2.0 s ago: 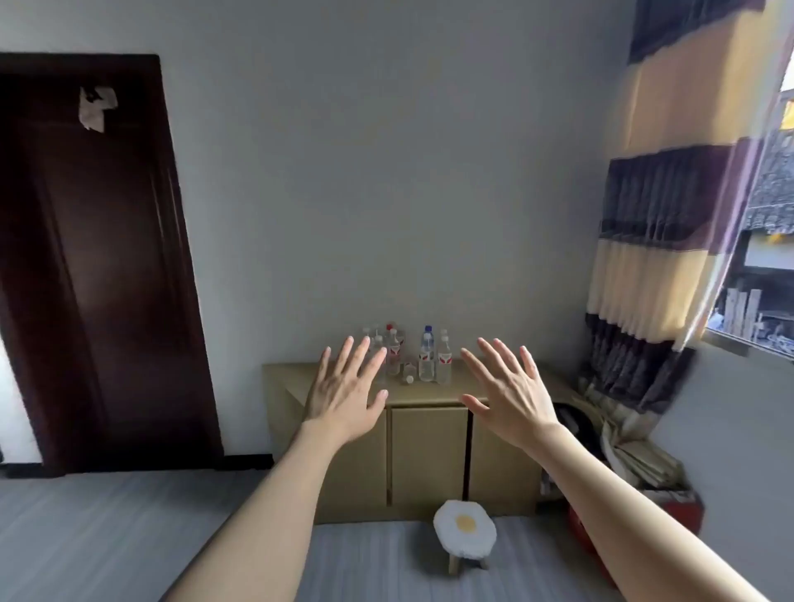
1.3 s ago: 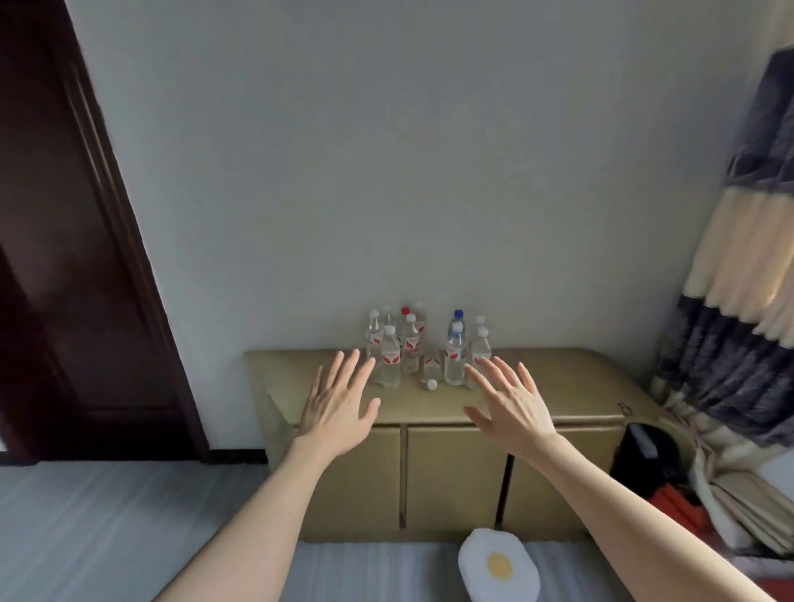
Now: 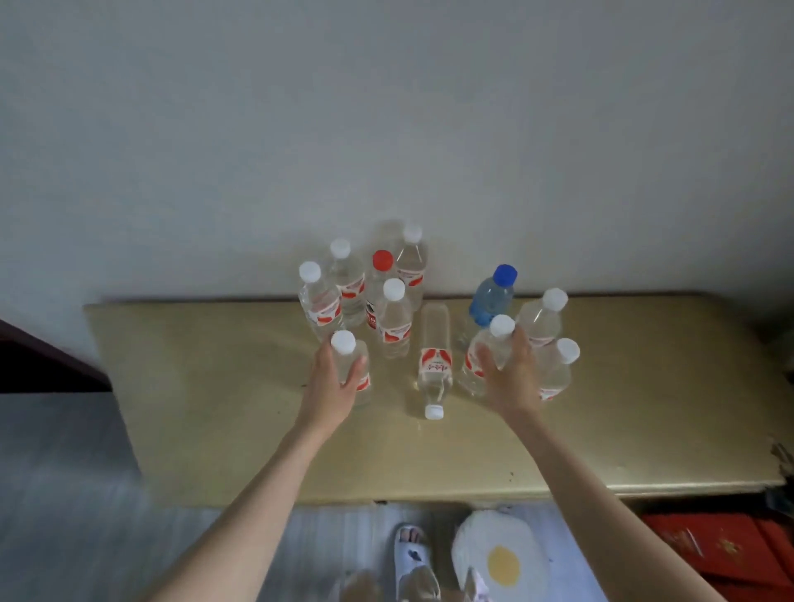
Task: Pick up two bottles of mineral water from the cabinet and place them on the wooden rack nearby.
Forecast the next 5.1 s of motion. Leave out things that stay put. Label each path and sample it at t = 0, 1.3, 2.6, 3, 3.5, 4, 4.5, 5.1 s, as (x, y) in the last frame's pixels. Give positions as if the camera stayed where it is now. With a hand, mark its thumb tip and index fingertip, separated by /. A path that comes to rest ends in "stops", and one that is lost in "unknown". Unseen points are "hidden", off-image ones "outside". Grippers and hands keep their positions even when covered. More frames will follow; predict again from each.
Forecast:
clear water bottle with white cap and red-white label: (354, 370) (359, 418) hidden hidden hidden hidden hidden hidden
clear water bottle with white cap and red-white label: (485, 357) (521, 456) hidden hidden hidden hidden hidden hidden
left hand: (362, 356)/(343, 337) (357, 341)/(366, 332) unknown
right hand: (480, 344)/(505, 321) (560, 406)/(554, 406) unknown

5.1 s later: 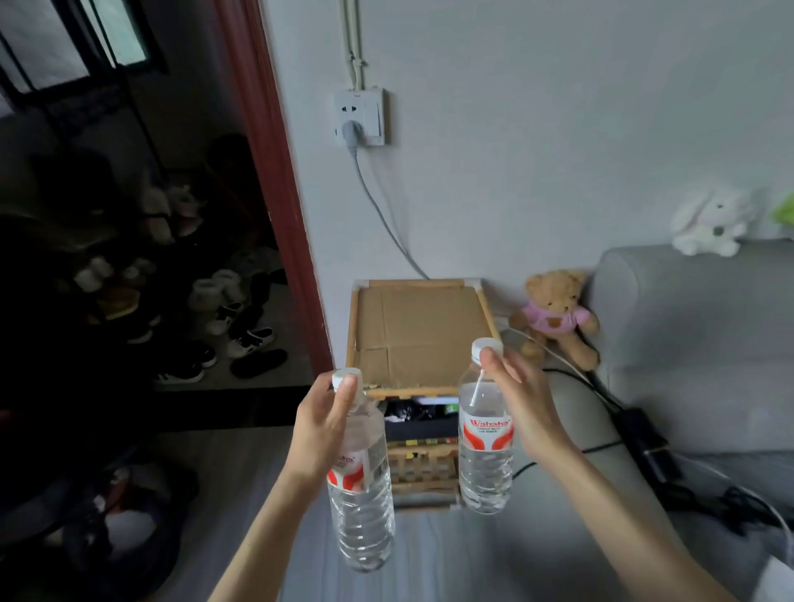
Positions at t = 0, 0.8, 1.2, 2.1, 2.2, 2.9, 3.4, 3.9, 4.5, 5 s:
clear water bottle with white cap and red-white label: (359, 472) (370, 266) (396, 247) (394, 250) (393, 250) (395, 248) (394, 243) (391, 259) stops
clear water bottle with white cap and red-white label: (485, 429) (427, 263) (425, 247) (424, 253) (424, 253) (422, 252) (419, 248) (421, 259) stops
left hand: (355, 376)/(363, 384) (375, 226)/(372, 226) (399, 225)/(391, 221) (396, 237)/(401, 222) (392, 237)/(398, 222) (397, 231)/(393, 225) (395, 230)/(387, 221) (388, 275)/(373, 258) (394, 277)/(384, 268) (396, 279)/(381, 266)
right hand: (482, 350)/(471, 359) (430, 228)/(430, 233) (422, 224)/(425, 226) (422, 230)/(418, 215) (424, 228)/(421, 219) (415, 230)/(421, 223) (411, 226)/(416, 221) (415, 262)/(433, 257) (418, 277)/(422, 270) (416, 274)/(422, 269)

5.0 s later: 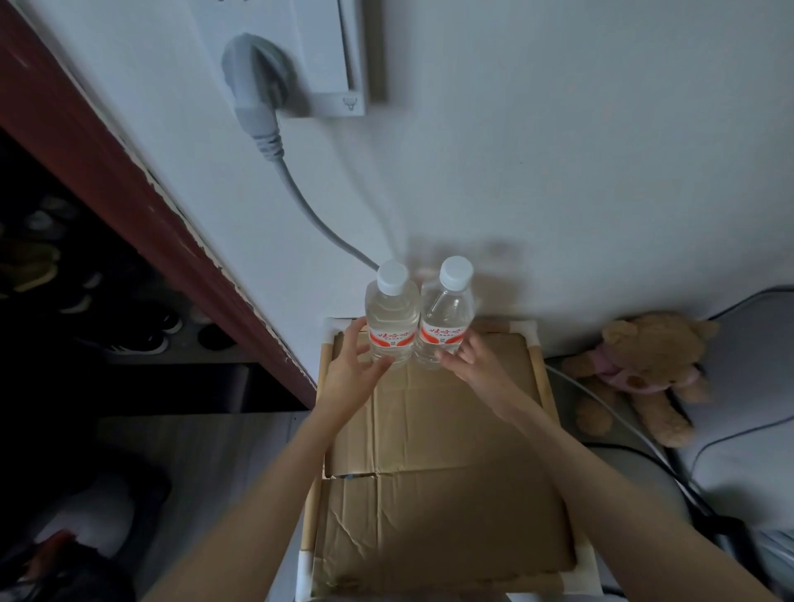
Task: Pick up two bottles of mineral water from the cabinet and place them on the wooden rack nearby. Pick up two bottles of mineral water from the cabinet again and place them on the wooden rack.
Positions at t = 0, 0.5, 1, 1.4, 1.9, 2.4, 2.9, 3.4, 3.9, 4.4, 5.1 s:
left hand: (394, 354)/(370, 317) (397, 379)/(361, 320) outside/(194, 571) unknown
right hand: (432, 351)/(442, 323) (433, 375)/(468, 344) (371, 514)/(355, 429) outside unknown

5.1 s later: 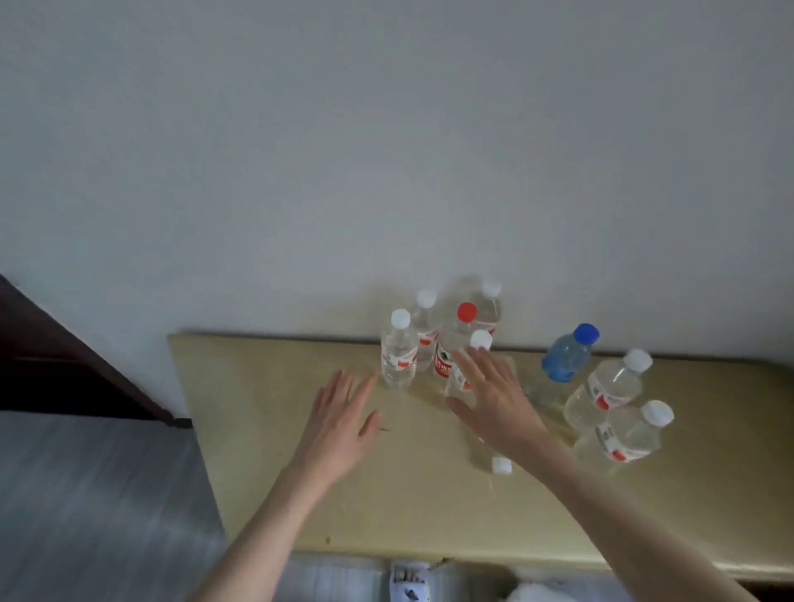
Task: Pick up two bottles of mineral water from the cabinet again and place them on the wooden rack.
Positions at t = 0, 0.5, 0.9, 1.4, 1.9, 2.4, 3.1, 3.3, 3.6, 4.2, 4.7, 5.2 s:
clear water bottle with white cap and red-white label: (398, 350) (398, 350) (387, 359) (332, 419) (335, 442) (339, 467) outside outside hidden hidden hidden hidden
clear water bottle with white cap and red-white label: (424, 330) (424, 330) (412, 338) (390, 392) (383, 442) (389, 458) outside hidden hidden hidden hidden hidden
left hand: (378, 409)/(370, 372) (406, 336)/(405, 306) (382, 337)/(378, 325) (333, 356)/(334, 355) (335, 378)/(341, 380) (348, 397)/(357, 397) outside unknown
right hand: (446, 397)/(452, 345) (424, 311)/(413, 279) (416, 319)/(411, 305) (380, 347)/(406, 356) (372, 394)/(389, 397) (375, 411)/(397, 410) outside unknown

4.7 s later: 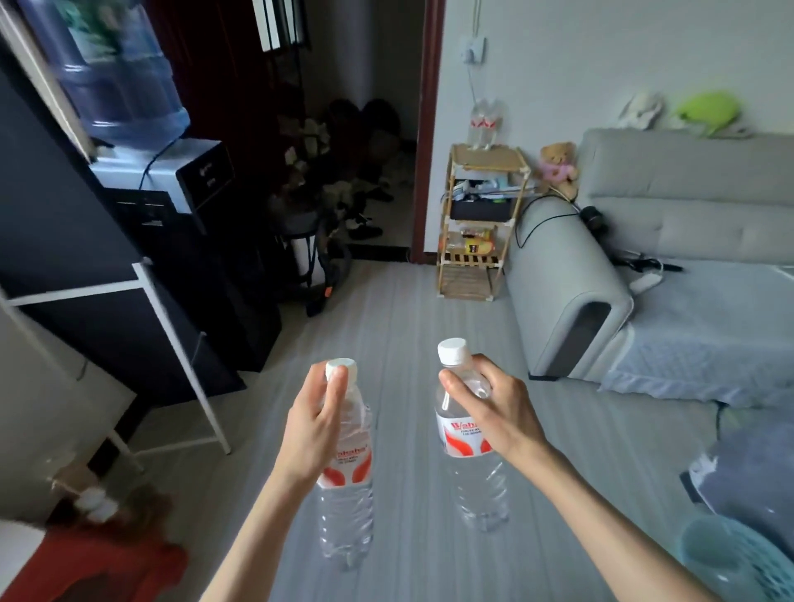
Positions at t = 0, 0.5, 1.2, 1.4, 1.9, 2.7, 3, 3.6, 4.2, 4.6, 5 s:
clear water bottle with white cap and red-white label: (345, 467) (391, 242) (443, 149) (458, 133) (477, 112) (491, 100) (491, 99) (489, 103) (489, 108) stops
clear water bottle with white cap and red-white label: (470, 437) (457, 241) (490, 150) (502, 129) (511, 114) stops
left hand: (341, 362)/(352, 379) (390, 190)/(395, 210) (445, 125)/(448, 134) (459, 110)/(460, 119) (480, 91)/(481, 100) (491, 94)/(491, 95) (490, 96)/(490, 97) (486, 105)/(492, 96) (486, 104)/(490, 100) (485, 107)/(485, 102) (481, 103)/(479, 100)
right hand: (449, 374)/(454, 378) (448, 207)/(451, 223) (485, 135)/(489, 141) (498, 112)/(501, 124) (508, 101)/(511, 107) stops

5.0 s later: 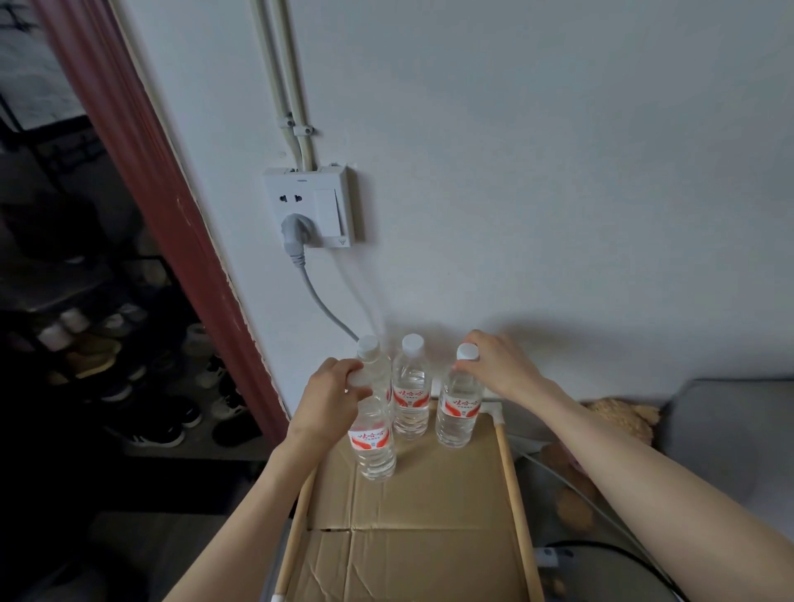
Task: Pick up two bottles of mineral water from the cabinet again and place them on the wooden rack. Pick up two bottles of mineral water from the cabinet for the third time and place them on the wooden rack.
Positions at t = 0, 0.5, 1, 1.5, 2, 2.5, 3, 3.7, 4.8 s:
left hand: (365, 382)/(362, 358) (378, 386)/(367, 359) (388, 443)/(355, 398) (372, 456)/(362, 426) (375, 455)/(362, 426) (346, 512)/(327, 464) outside unknown
right hand: (450, 362)/(464, 348) (440, 357)/(450, 337) (449, 408)/(472, 374) (442, 423)/(461, 404) (438, 418)/(462, 399) (439, 489)/(455, 447) outside unknown

